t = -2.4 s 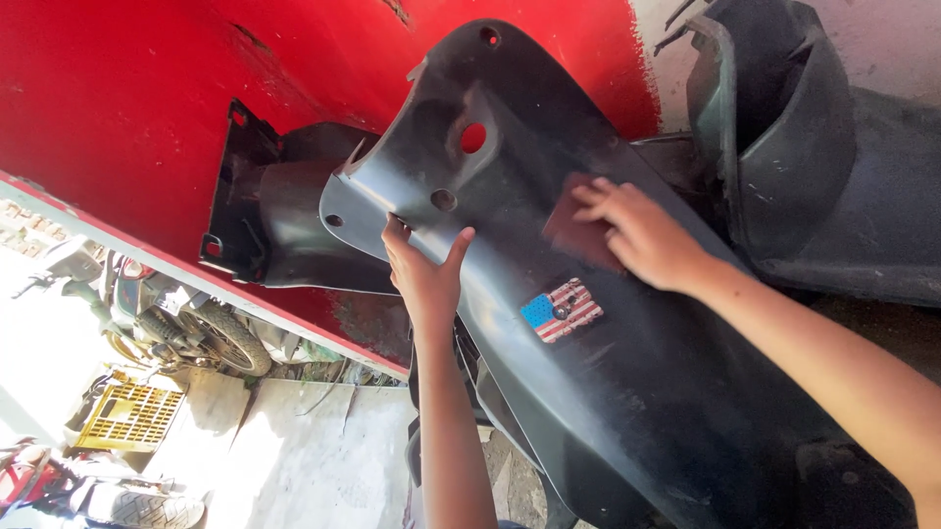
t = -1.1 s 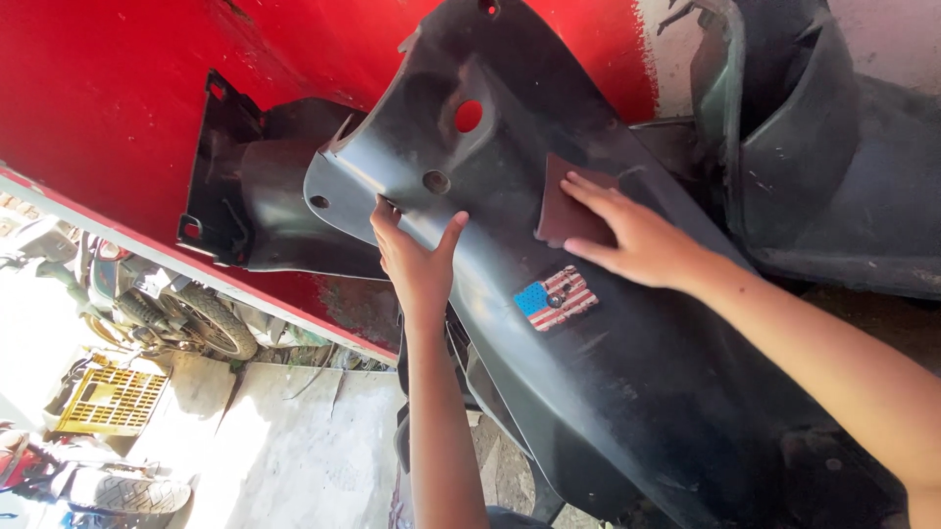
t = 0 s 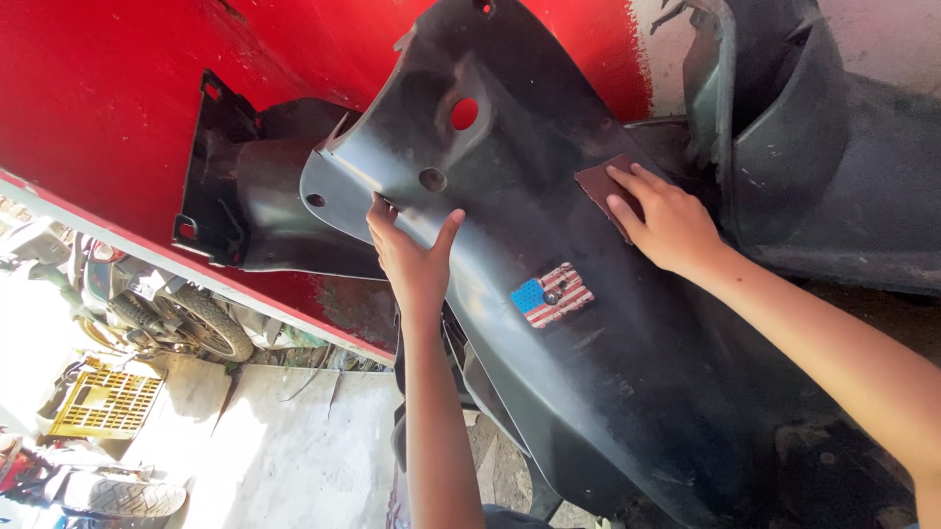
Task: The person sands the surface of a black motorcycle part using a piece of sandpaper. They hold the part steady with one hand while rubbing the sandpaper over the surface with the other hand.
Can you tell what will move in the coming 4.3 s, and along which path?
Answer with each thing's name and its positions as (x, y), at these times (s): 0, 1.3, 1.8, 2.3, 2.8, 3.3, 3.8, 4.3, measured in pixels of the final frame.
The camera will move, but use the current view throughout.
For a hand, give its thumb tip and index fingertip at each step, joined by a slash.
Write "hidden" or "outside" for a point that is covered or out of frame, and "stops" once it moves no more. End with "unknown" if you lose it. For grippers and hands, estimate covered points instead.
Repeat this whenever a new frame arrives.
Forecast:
reddish-brown sandpaper: (613, 195) (582, 211) (602, 194) (592, 199) (594, 204) (597, 184) (580, 183) (554, 184)
right hand: (604, 213)/(605, 174) (593, 219)/(593, 179) (600, 202)/(598, 175) (593, 214)/(593, 176) (604, 216)/(605, 187) (600, 204)/(598, 174) (584, 201)/(585, 172) (563, 200)/(565, 170)

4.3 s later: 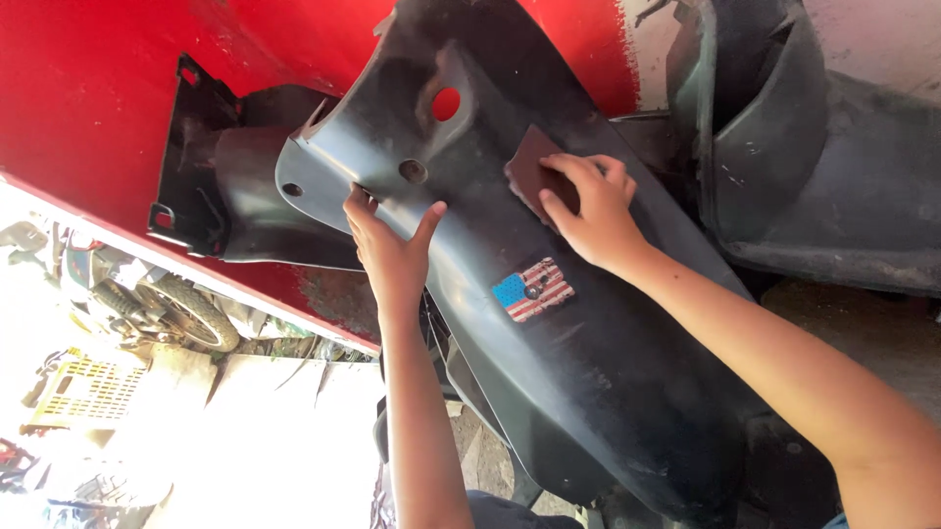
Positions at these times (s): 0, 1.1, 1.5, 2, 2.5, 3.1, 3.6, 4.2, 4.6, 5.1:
reddish-brown sandpaper: (541, 176) (533, 152) (535, 143) (473, 118) (527, 130) (500, 135) (540, 145) (531, 148) (538, 143) (497, 136)
right hand: (550, 193)/(552, 162) (539, 180)/(540, 142) (537, 150)/(531, 128) (507, 132)/(498, 97) (522, 134)/(525, 104) (516, 155)/(519, 112) (538, 167)/(541, 133) (534, 185)/(538, 142) (532, 176)/(542, 130) (506, 170)/(511, 115)

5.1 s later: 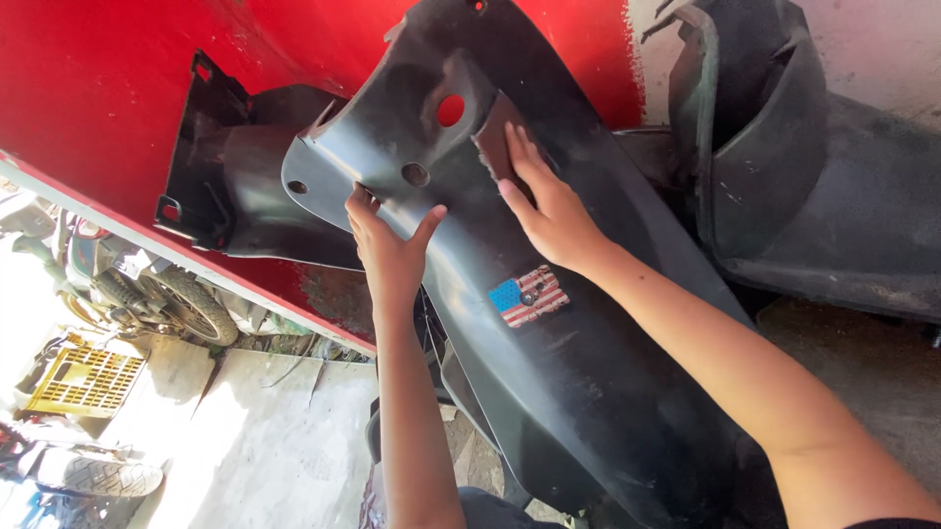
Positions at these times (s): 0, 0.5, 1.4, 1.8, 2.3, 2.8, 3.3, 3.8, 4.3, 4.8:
reddish-brown sandpaper: (503, 143) (513, 130) (486, 137) (501, 140) (521, 155) (480, 126) (537, 162) (523, 164) (559, 152) (529, 158)
right hand: (511, 176)/(518, 122) (517, 149)/(515, 101) (503, 165)/(504, 110) (519, 182)/(513, 123) (531, 191)/(524, 135) (493, 177)/(499, 115) (531, 182)/(536, 157) (533, 187)/(539, 161) (540, 176)/(550, 152) (539, 178)/(544, 157)

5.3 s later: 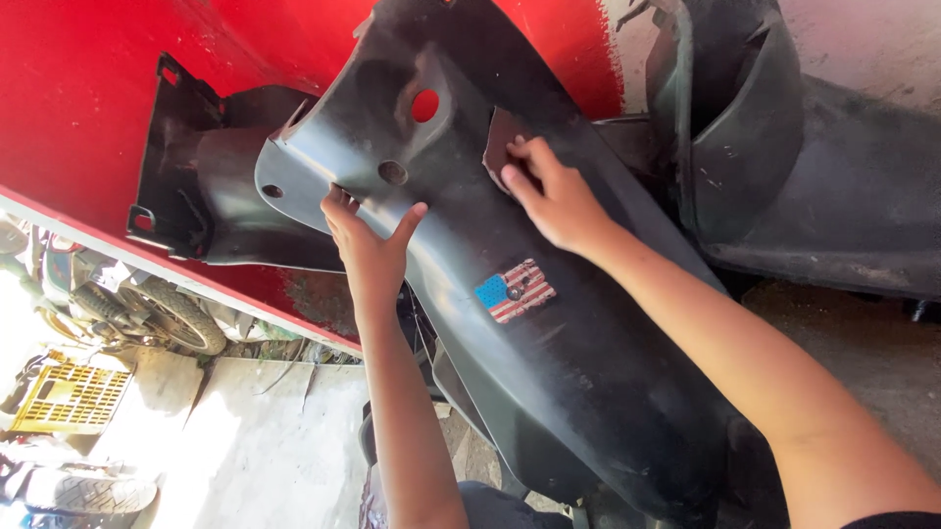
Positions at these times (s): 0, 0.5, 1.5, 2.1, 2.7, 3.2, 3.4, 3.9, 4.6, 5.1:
reddish-brown sandpaper: (509, 151) (543, 152) (537, 161) (535, 177) (566, 168) (529, 181) (551, 158) (495, 146) (489, 146) (514, 163)
right hand: (515, 168)/(523, 146) (532, 158)/(545, 147) (535, 181)/(538, 146) (537, 195)/(539, 160) (560, 191)/(559, 158) (537, 202)/(538, 164) (539, 184)/(547, 150) (501, 163)/(510, 126) (494, 163)/(497, 121) (522, 186)/(525, 144)

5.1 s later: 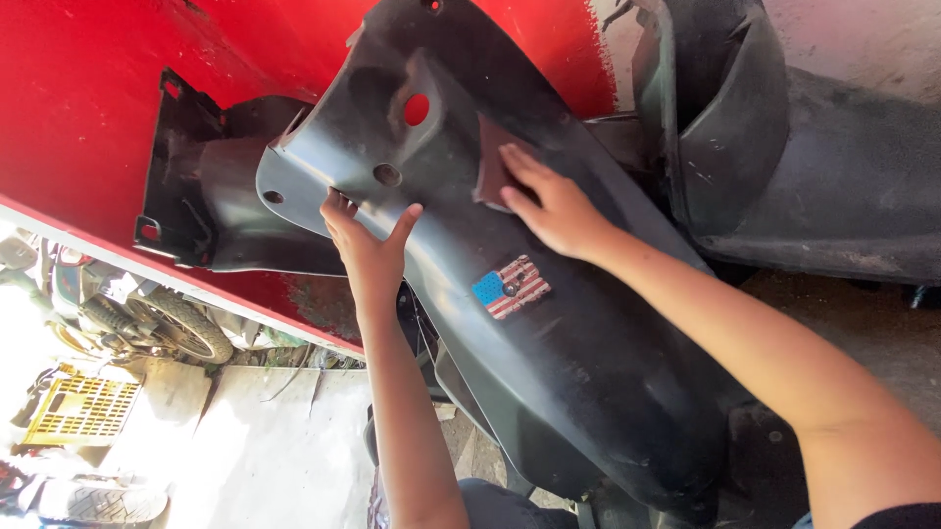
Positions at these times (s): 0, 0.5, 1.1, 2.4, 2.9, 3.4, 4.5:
reddish-brown sandpaper: (504, 166) (562, 162) (539, 175) (570, 209) (571, 203) (565, 201) (579, 183)
right hand: (512, 188)/(514, 147) (558, 188)/(557, 153) (550, 197)/(542, 161) (569, 231)/(577, 204) (574, 221)/(575, 198) (561, 214)/(562, 179) (582, 201)/(580, 179)

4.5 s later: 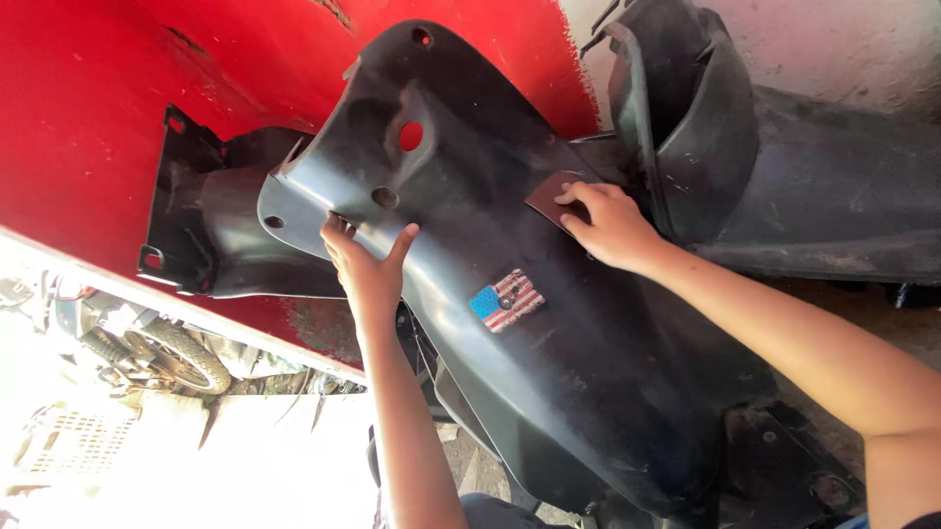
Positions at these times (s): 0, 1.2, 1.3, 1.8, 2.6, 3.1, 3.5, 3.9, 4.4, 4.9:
reddish-brown sandpaper: (562, 203) (570, 210) (569, 211) (570, 211) (568, 210) (554, 214) (538, 218) (542, 193) (505, 195) (522, 180)
right hand: (565, 220)/(562, 200) (601, 212)/(563, 199) (605, 212)/(563, 200) (609, 212)/(562, 201) (577, 218)/(567, 179) (563, 224)/(564, 194) (543, 232)/(548, 196) (543, 210)/(553, 179) (516, 205)/(522, 175) (515, 200)/(528, 169)

